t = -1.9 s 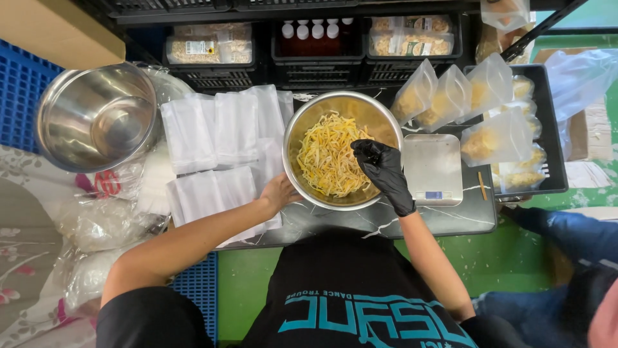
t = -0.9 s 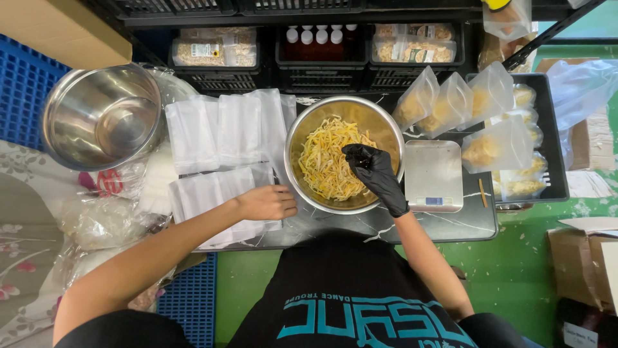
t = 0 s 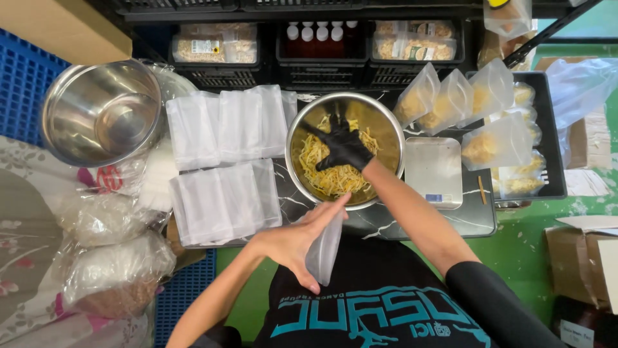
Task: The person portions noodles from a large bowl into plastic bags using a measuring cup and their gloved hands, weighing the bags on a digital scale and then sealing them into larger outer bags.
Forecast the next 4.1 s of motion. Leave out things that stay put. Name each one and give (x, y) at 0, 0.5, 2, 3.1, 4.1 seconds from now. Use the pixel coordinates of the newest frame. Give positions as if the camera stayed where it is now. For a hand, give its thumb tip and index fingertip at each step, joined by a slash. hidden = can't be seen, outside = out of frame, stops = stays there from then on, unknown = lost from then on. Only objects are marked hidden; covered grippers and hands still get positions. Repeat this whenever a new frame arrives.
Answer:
translucent plastic pouch: (325, 244) (312, 261) (334, 134) (346, 132) (346, 130)
handful of yellow noodles: hidden (331, 129) (370, 101) (359, 117) (370, 121)
left hand: (320, 293)/(349, 194) (293, 290)/(354, 243) (350, 161)/(328, 100) (367, 149)/(344, 99) (363, 152)/(353, 101)
right hand: (316, 170)/(299, 120) (330, 132)/(321, 127) (378, 111)/(363, 99) (353, 121)/(358, 112) (380, 95)/(375, 99)

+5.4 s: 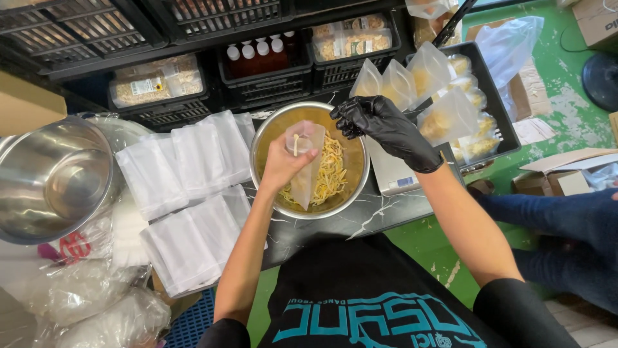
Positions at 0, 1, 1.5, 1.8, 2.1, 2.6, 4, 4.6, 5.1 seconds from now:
translucent plastic pouch: (304, 159) (322, 149) (379, 126) (427, 132) (420, 140) (401, 145) (416, 146) (397, 175) (294, 168)
handful of yellow noodles: hidden hidden hidden hidden hidden hidden (324, 141) (323, 129) (310, 122)
left hand: (321, 155)/(311, 128) (343, 160)/(321, 124) (397, 150)/(379, 97) (440, 152)/(430, 104) (439, 165)/(417, 99) (285, 155)/(289, 169) (425, 184)/(411, 137) (417, 193)/(398, 158) (321, 172)/(279, 144)
right hand: (343, 103)/(339, 119) (321, 142)/(333, 124) (407, 79)/(400, 80) (465, 105)/(460, 100) (462, 106)/(456, 101) (300, 151)/(301, 145) (305, 148)/(313, 133) (310, 140)/(313, 126) (302, 111)/(294, 106)

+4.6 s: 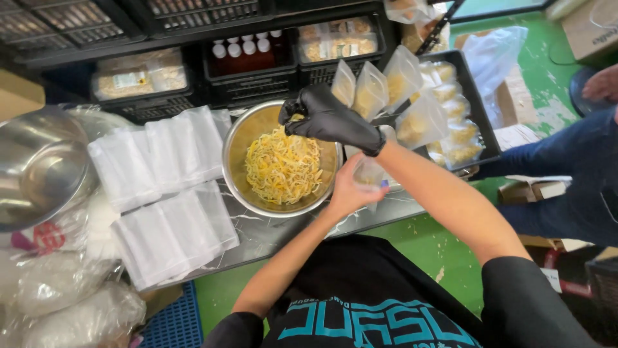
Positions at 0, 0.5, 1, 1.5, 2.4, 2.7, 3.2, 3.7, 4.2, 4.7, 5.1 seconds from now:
translucent plastic pouch: (369, 174) (263, 162) (263, 141) (275, 140) (275, 132) (270, 125) (272, 130) (258, 146) (321, 136) (388, 131) (388, 147)
handful of yellow noodles: (292, 124) (264, 112) (246, 114) (244, 103) (237, 102) (259, 111) (249, 116) hidden hidden hidden hidden
left hand: (388, 193)/(370, 157) (288, 167)/(248, 137) (289, 149)/(243, 114) (301, 149)/(253, 111) (300, 139)/(254, 106) (293, 134)/(246, 101) (295, 143)/(245, 102) (277, 171)/(248, 106) (341, 161)/(306, 98) (408, 153)/(379, 93) (409, 173)/(386, 111)
right hand: (278, 135)/(283, 120) (256, 101)/(247, 96) (244, 97)/(232, 93) (239, 89)/(233, 94) (230, 91)/(226, 99) (252, 100)/(253, 106) (246, 98)/(243, 95) (278, 92)/(278, 96) (368, 79)/(365, 82) (436, 111)/(436, 111) (429, 114)/(435, 113)

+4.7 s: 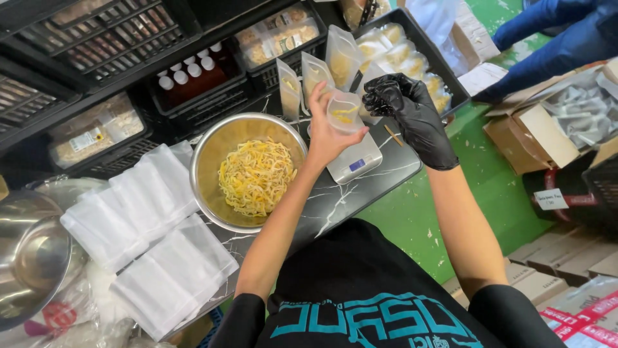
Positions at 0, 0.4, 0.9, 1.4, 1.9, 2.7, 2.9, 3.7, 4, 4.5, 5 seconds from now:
translucent plastic pouch: (345, 114) (351, 129) stops
left hand: (368, 131)/(322, 81) (377, 148)/(336, 95) (245, 199)/(255, 206) (219, 215)/(234, 220) (228, 202)/(242, 209) (225, 197)/(240, 203) (246, 184)/(259, 190) (245, 180)/(258, 189) (252, 180)/(261, 188) (268, 179)/(267, 181) (264, 175)/(273, 187)
right hand: (377, 83)/(379, 82) (373, 87)/(380, 84) (259, 189)/(249, 166) (242, 185)/(241, 175) (252, 175)/(243, 166) (264, 149)/(257, 144) (331, 108)/(330, 91) (373, 113)/(374, 97) (386, 108)/(383, 96) (389, 110)/(385, 102) (400, 113)/(394, 107)

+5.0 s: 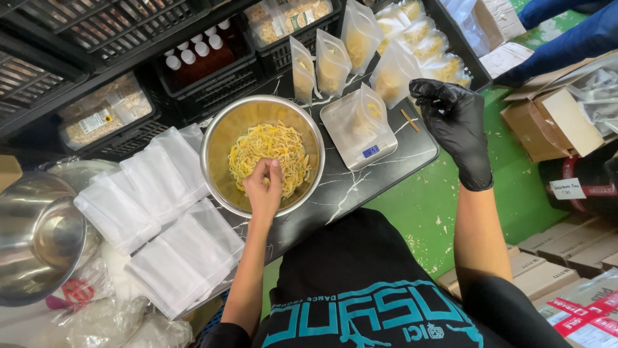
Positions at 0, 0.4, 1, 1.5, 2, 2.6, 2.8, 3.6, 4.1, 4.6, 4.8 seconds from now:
left hand: (274, 161)/(282, 173) (282, 155)/(289, 169) (288, 151)/(292, 160) (225, 165)/(224, 164) (262, 150)/(264, 147) (198, 192)/(218, 192) (197, 200)/(216, 200) (262, 165)/(261, 159) (248, 172)/(251, 171) (216, 188)/(214, 184) (216, 188)/(214, 182)
right hand: (419, 97)/(414, 90) (423, 99)/(418, 94) (395, 104)/(389, 100) (261, 109)/(250, 100) (349, 82)/(347, 71) (284, 142)/(282, 134) (290, 146)/(288, 133) (390, 97)/(392, 82) (377, 89)/(376, 86) (283, 176)/(277, 150) (281, 166)/(277, 153)

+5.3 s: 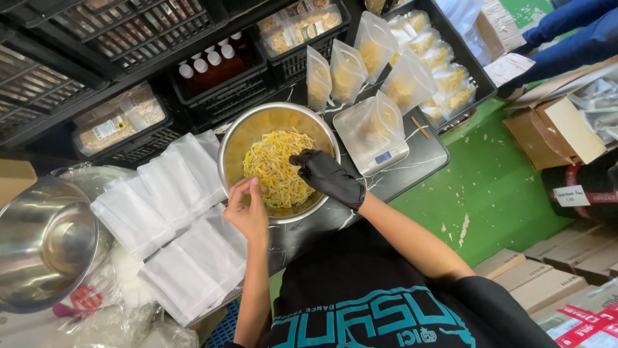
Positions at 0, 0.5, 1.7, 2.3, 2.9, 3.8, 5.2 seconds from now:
translucent plastic pouch: (380, 123) (376, 127) (430, 142) (427, 151) stops
translucent plastic pouch: hidden hidden hidden hidden (177, 291) (273, 245) (261, 229)
left hand: (257, 179)/(259, 178) (377, 168)/(346, 116) (424, 170)/(403, 123) (228, 278)/(207, 269) (211, 277)/(153, 289) (241, 250)/(266, 251) (284, 244)/(248, 210)
right hand: (297, 171)/(293, 161) (433, 122)/(439, 107) (499, 122)/(505, 115) (281, 156)/(276, 147) (288, 161)/(280, 149) (281, 166)/(273, 164) (273, 179)/(267, 174)

